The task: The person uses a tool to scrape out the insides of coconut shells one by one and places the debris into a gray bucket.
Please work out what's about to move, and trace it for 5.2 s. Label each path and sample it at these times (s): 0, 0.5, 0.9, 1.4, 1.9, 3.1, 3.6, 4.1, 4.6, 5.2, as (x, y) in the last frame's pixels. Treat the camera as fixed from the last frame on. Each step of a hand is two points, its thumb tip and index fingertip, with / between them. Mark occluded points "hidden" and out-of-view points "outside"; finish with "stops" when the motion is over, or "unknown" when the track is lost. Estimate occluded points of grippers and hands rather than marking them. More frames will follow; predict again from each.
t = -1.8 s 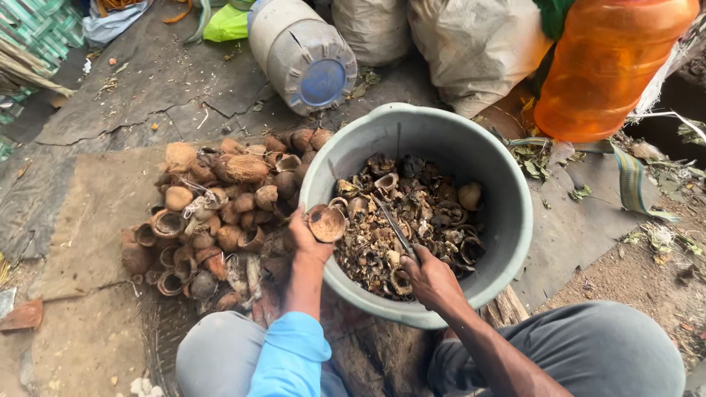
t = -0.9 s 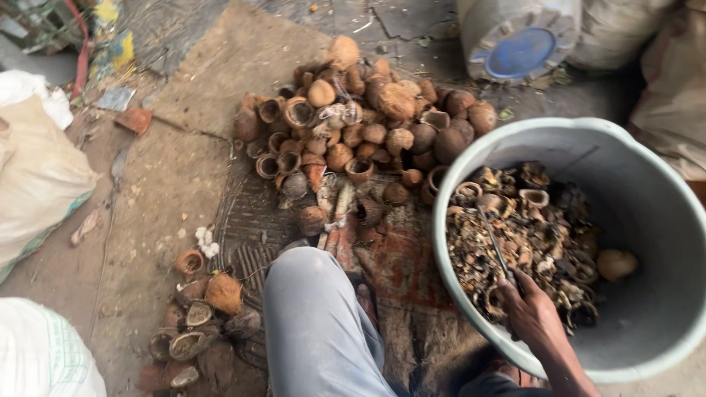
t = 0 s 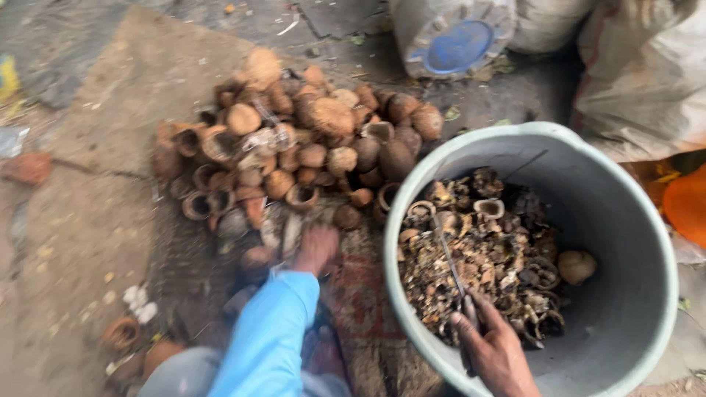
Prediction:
metal knife with dark handle: (458, 287) (470, 297) (493, 364) outside (490, 374) (490, 351) (517, 362) (519, 373) (508, 363) (512, 368)
dark brown coconut shell half: (329, 236) (340, 219) (414, 258) (455, 293) (453, 264) (475, 270) (457, 264) (461, 272) (469, 274) (467, 281)
left hand: (334, 241)/(332, 233) (319, 206)/(336, 200) (383, 232)/(405, 225) (426, 263)/(441, 249) (430, 238)/(436, 231) (462, 246)/(453, 239) (431, 233)/(447, 225) (442, 241)/(450, 231) (449, 247)/(450, 240) (457, 255)/(459, 246)
right hand: (452, 311)/(462, 294) (468, 328)/(473, 307) outside/(501, 357) outside outside/(483, 379) (495, 368)/(473, 360) outside/(527, 373) outside/(529, 382) outside/(513, 382) outside/(516, 366)

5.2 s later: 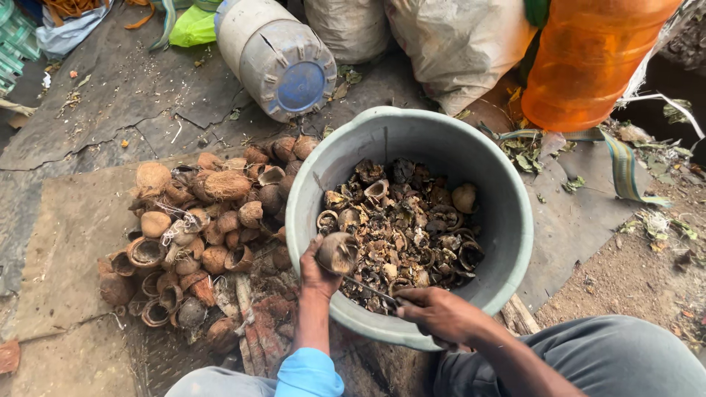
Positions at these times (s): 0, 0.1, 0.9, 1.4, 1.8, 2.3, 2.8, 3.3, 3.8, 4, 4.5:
metal knife with dark handle: (388, 298) (392, 299) (374, 300) (391, 296) (389, 289) (386, 297) (369, 292) (378, 290) (375, 294) (373, 297) (372, 300)
right hand: (399, 311)/(399, 295) (404, 307)/(404, 293) (384, 315)/(385, 305) (399, 310)/(403, 288) (403, 313)/(403, 289) (396, 316)/(398, 300) (370, 305)/(377, 292) (383, 299)/(388, 281) (378, 307)/(384, 296) (379, 314)/(381, 303) (379, 315)/(382, 302)

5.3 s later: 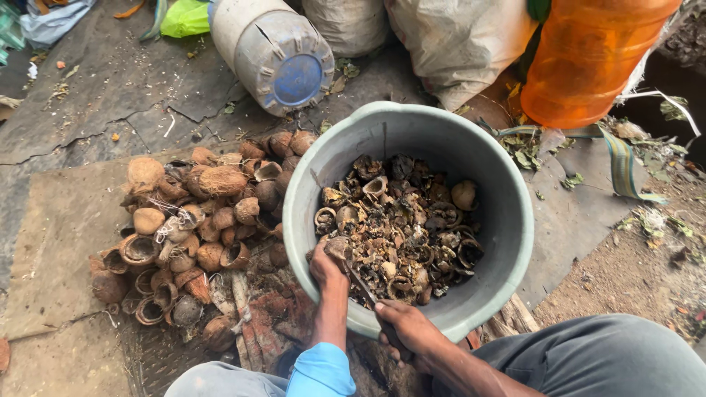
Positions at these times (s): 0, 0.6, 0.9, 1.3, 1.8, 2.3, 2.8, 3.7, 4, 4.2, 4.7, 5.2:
metal knife with dark handle: (373, 300) (400, 277) (390, 286) (388, 280) (402, 275) (386, 276) (388, 269) (401, 272) (401, 268) (393, 268) (381, 289) (389, 276)
dark brown coconut shell half: (338, 253) (342, 247) (333, 246) (335, 246) (343, 249) (333, 248) (342, 252) (356, 262) (339, 248) (332, 248) (329, 251) (338, 256)
left hand: (321, 241)/(323, 241) (337, 231)/(336, 234) (314, 231)/(327, 226) (314, 229)/(328, 223) (333, 235)/(343, 232) (319, 232)/(324, 223) (325, 233)/(345, 229) (356, 246)/(364, 250) (325, 233)/(337, 229) (310, 234)/(325, 226) (306, 233)/(322, 221) (323, 231)/(332, 234)
right hand: (381, 304)/(375, 305) (403, 295)/(409, 278) (396, 297)/(401, 288) (394, 290)/(401, 280) (413, 282)/(407, 282) (401, 284)/(391, 278) (397, 292)/(398, 279) (409, 294)/(406, 280) (411, 290)/(409, 270) (406, 294)/(405, 270) (393, 316)/(392, 287) (426, 294)/(400, 274)

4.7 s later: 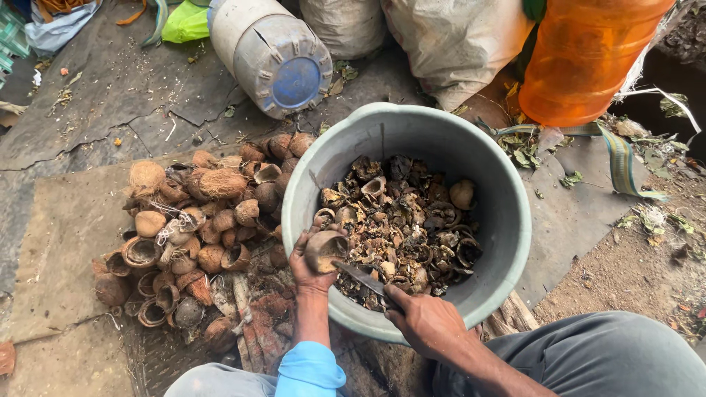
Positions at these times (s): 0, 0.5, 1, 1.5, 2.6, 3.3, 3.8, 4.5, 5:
metal knife with dark handle: (377, 288) (385, 275) (376, 290) (381, 289) (364, 295) (365, 290) (377, 280) (360, 293) (361, 281)
dark brown coconut shell half: (327, 251) (335, 257) (340, 257) (340, 253) (336, 251) stops
left hand: (303, 234)/(319, 222) (321, 233)/(330, 235) (327, 237)/(342, 237) (324, 232)/(340, 232) (319, 237)/(323, 241) (309, 232)/(324, 226) (314, 229)/(329, 228) (321, 235)/(304, 245) (313, 229)/(328, 228)
right hand: (389, 315)/(389, 286) (422, 293)/(396, 274) (389, 308)/(384, 284) (394, 311)/(389, 288) (369, 308)/(369, 290) (369, 310)/(371, 287) (390, 303)/(386, 284) (365, 303)/(364, 294) (371, 306)/(371, 291)

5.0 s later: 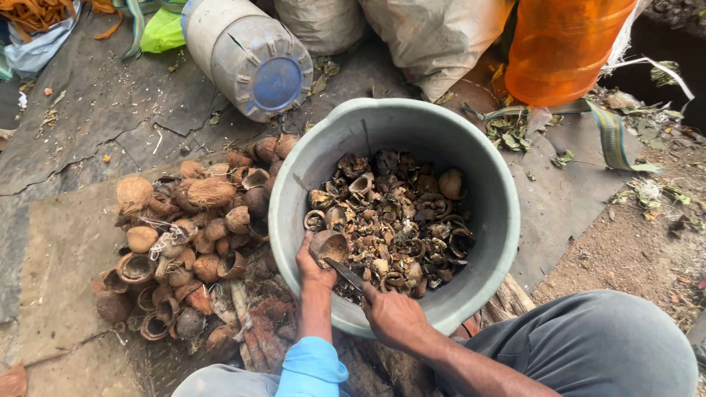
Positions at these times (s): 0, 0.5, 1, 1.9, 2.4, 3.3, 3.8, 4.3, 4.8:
right hand: (368, 305)/(368, 289) (361, 300)/(361, 289) (368, 299)/(368, 274) (357, 297)/(359, 277) (382, 300)/(372, 282) (371, 302)/(368, 285) (359, 301)/(362, 285) (371, 307)/(368, 289) (362, 295)/(361, 286)

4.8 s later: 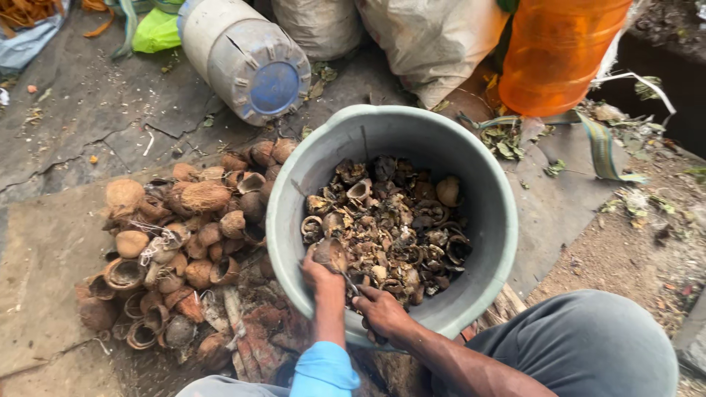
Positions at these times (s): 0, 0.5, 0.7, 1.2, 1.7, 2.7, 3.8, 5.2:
metal knife with dark handle: (355, 290) (365, 278) (367, 286) (365, 297) (365, 297) (359, 282) (378, 274) (391, 281)
dark brown coconut shell half: (330, 257) (331, 255) (327, 258) (329, 257) (328, 255) (332, 255) (329, 257) (351, 274)
left hand: (310, 248)/(318, 240) (307, 243)/(321, 233) (305, 243)/(318, 236) (309, 244)/(313, 237) (313, 244)/(317, 236) (310, 244)/(319, 241) (311, 243)/(316, 239) (344, 252)/(349, 249)
right hand: (359, 301)/(357, 292) (378, 302)/(374, 278) (382, 310)/(379, 287) (381, 321)/(380, 297) (374, 318)/(374, 298) (379, 311)/(369, 283) (380, 282)/(381, 266) (395, 289)/(387, 274)

